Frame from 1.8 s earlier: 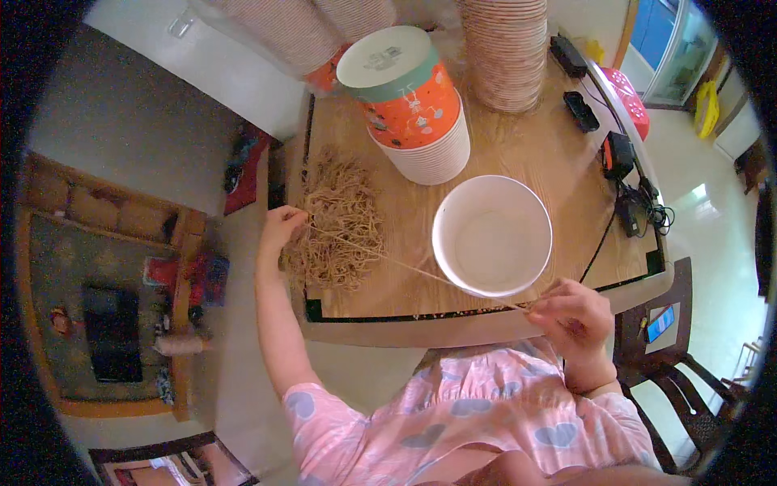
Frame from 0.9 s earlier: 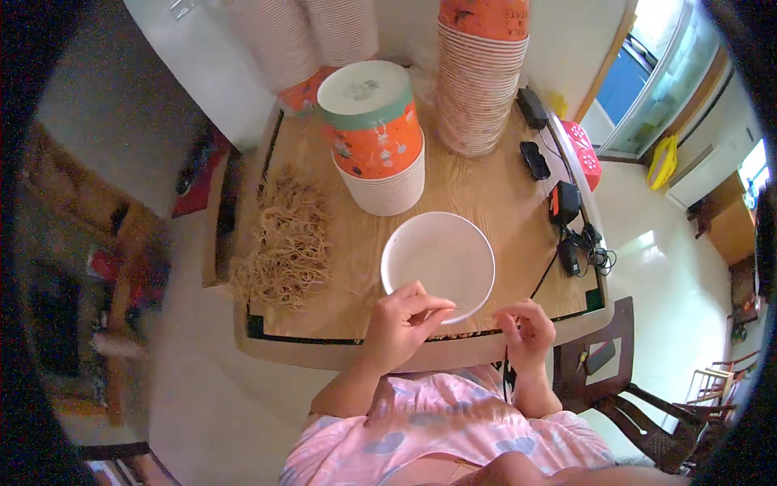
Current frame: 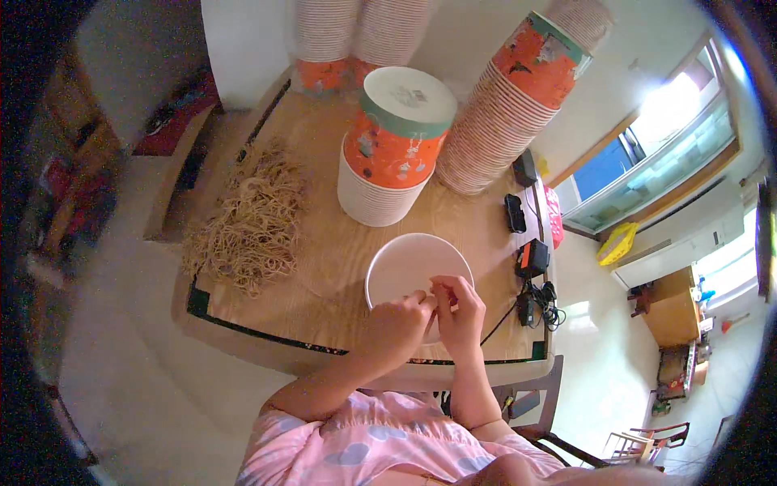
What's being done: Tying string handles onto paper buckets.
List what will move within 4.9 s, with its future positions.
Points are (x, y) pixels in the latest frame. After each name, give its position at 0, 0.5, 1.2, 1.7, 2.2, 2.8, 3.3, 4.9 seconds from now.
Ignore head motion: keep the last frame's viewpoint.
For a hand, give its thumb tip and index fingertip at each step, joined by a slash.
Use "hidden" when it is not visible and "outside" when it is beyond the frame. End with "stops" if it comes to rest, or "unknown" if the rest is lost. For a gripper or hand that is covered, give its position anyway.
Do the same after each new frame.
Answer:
piece of jute string: (430, 295) (431, 294) (432, 293) (439, 312) (441, 309) (460, 320) (467, 334) (460, 326)
left hand: (427, 313)/(423, 310) (431, 313)/(427, 309) (432, 315)/(428, 310) (438, 314)/(430, 313) (437, 314)/(430, 315) (449, 320)/(441, 319) (460, 335)/(453, 331) (455, 318)/(448, 317)
right hand: (441, 287)/(439, 281) (442, 287)/(439, 282) (441, 287)/(438, 282) (547, 402)/(592, 390) (560, 353)/(572, 303) (465, 333)/(470, 328) (467, 338)/(481, 330) (465, 328)/(466, 326)

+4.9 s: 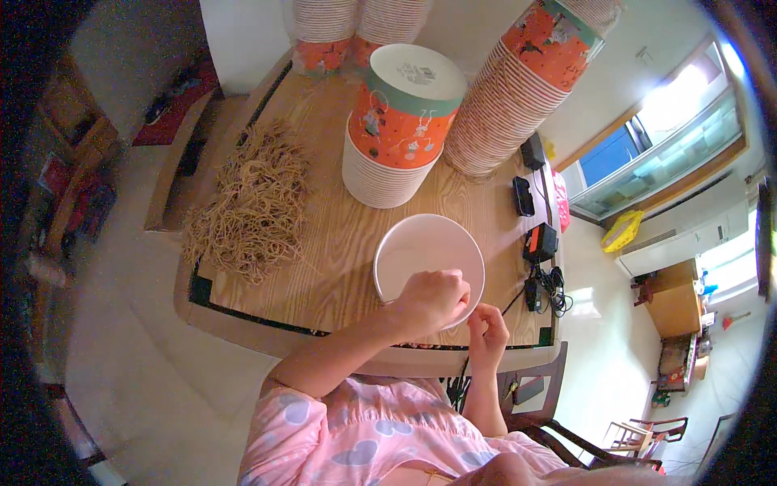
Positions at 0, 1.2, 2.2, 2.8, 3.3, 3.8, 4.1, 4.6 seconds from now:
orange paper bucket with white inside: (429, 266) (430, 267) (438, 247) (444, 249) (445, 249) (446, 256) (441, 253) (439, 262)
piece of jute string: (469, 311) (469, 313) (426, 312) (449, 316) (451, 315) (445, 322) (437, 322) (434, 327)
left hand: (463, 303)/(457, 302) (466, 305)/(459, 303) (421, 307)/(424, 308) (441, 315)/(447, 321) (443, 317)/(447, 323) (439, 326)/(438, 329) (439, 334)/(433, 334) (424, 343)/(427, 333)
right hand: (473, 313)/(474, 311) (466, 315)/(470, 313) (444, 337)/(446, 335) (449, 332)/(446, 329) (448, 327)/(440, 332) (448, 330)/(446, 335) (445, 333)/(448, 336) (439, 333)/(445, 334)

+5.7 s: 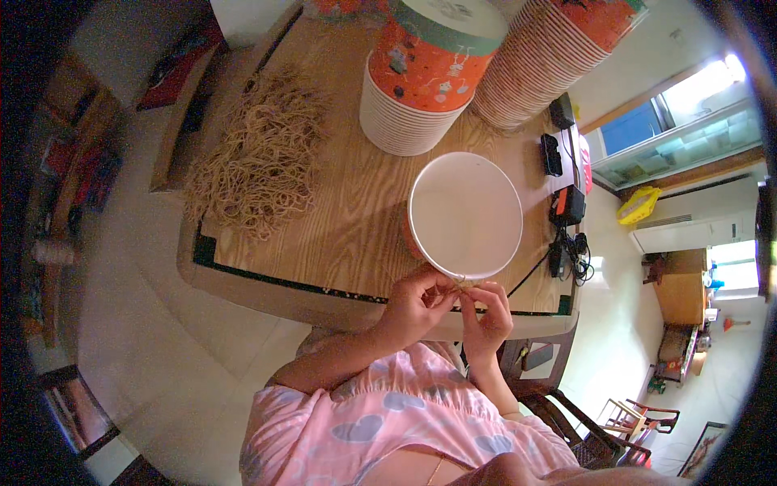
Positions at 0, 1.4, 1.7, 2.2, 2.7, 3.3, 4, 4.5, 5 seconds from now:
orange paper bucket with white inside: (466, 216) (465, 217) (464, 217) (465, 218) (465, 217) (454, 215) stops
right hand: (466, 297)/(470, 294) (458, 292)/(458, 288) (455, 291)/(453, 288) (459, 286)/(456, 285) (451, 292)/(454, 286) (449, 289)/(454, 286) (452, 298)/(457, 295) (450, 304)/(453, 302) (441, 306)/(445, 300)

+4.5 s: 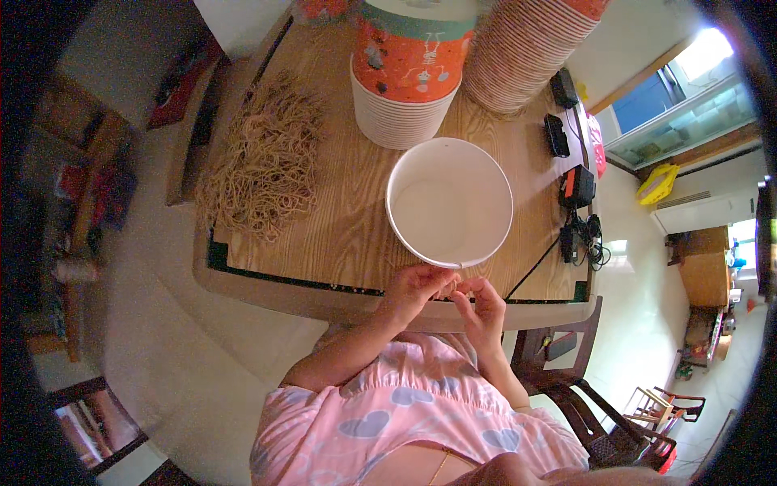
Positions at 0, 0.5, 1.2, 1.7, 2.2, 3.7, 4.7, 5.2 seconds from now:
piece of jute string: (456, 282) (454, 277) (451, 274) (449, 276) (448, 276) (451, 275) (451, 258) (456, 247)
left hand: (449, 278)/(453, 278) (446, 274)/(449, 273) (442, 272)/(443, 268) (439, 274)/(437, 269) (441, 274)/(439, 270) (441, 283)/(442, 275) (436, 265)/(440, 257) (449, 250)/(450, 244)
right hand: (455, 295)/(459, 293) (446, 297)/(450, 291) (458, 283)/(451, 283) (459, 283)/(456, 280) (450, 286)/(454, 287) (456, 284)/(457, 284) (458, 262)/(456, 262) (460, 254)/(458, 254)

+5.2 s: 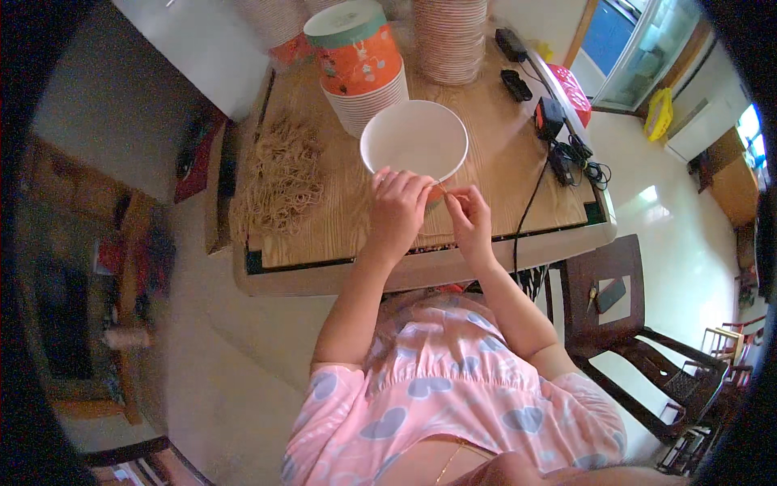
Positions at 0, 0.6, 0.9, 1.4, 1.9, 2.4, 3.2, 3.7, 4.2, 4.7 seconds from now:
orange paper bucket with white inside: (414, 146) (413, 143) (412, 144) (419, 138) (423, 132) (420, 136) (418, 135) (417, 136) (410, 141) (415, 136)
piece of jute string: (443, 192) (442, 201) (438, 204) (433, 220) (429, 202) (417, 195) (418, 195) (420, 208) (419, 215) (417, 223)
left hand: (429, 188)/(429, 182) (425, 217)/(424, 212) (434, 207)/(433, 204) (427, 193)/(432, 191) (415, 188)/(416, 184) (411, 196)/(411, 192) (414, 198)/(412, 195) (414, 190)/(414, 188) (419, 191)/(417, 190) (413, 188)/(417, 187)
right hand: (449, 197)/(448, 198) (449, 207)/(450, 205) (442, 215)/(445, 215) (440, 223)/(444, 225) (444, 202)/(448, 193) (427, 195)/(431, 187) (430, 198)/(436, 193) (423, 217)/(425, 217) (424, 219)/(426, 223) (429, 232)/(430, 233)

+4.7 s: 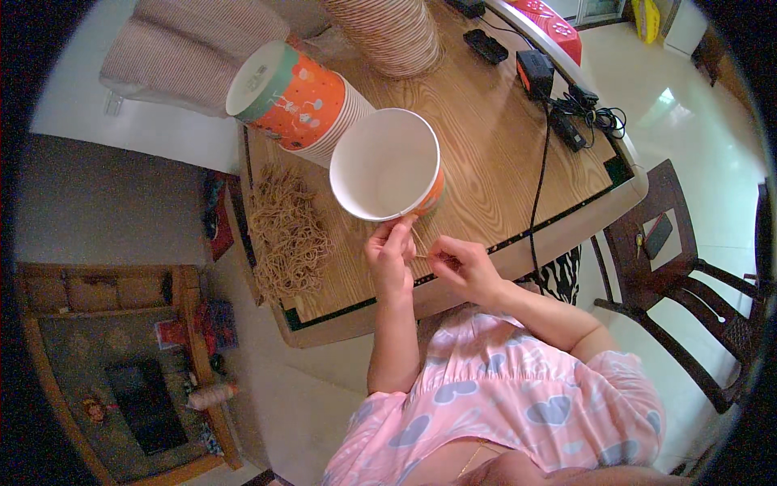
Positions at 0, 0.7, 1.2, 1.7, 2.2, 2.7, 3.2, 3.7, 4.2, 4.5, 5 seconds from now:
orange paper bucket with white inside: (386, 166) (388, 170) (403, 184) (424, 245) (403, 221) (390, 233) stops
piece of jute string: (421, 255) (459, 260) (335, 332) (284, 231) (440, 180) (450, 189) (416, 249) (424, 253) (412, 261) (408, 252) (414, 253)
left hand: (406, 220)/(410, 217) (355, 225)/(347, 219) (425, 239)/(354, 216) (390, 192)/(396, 169) (410, 163)/(428, 154) (380, 146)/(384, 124) (436, 276)/(423, 253) (423, 267)/(416, 262) (409, 264)/(405, 264) (398, 262)/(399, 263) (406, 260)/(408, 267)
right hand: (436, 260)/(438, 261) (520, 322)/(512, 322) (380, 390)/(359, 381) (304, 183)/(292, 194) (664, 145)/(637, 160) (543, 204)/(538, 212) (442, 246)/(424, 249) (434, 254)/(429, 241) (421, 270)/(400, 237) (424, 252)/(424, 248) (426, 256)/(425, 253)

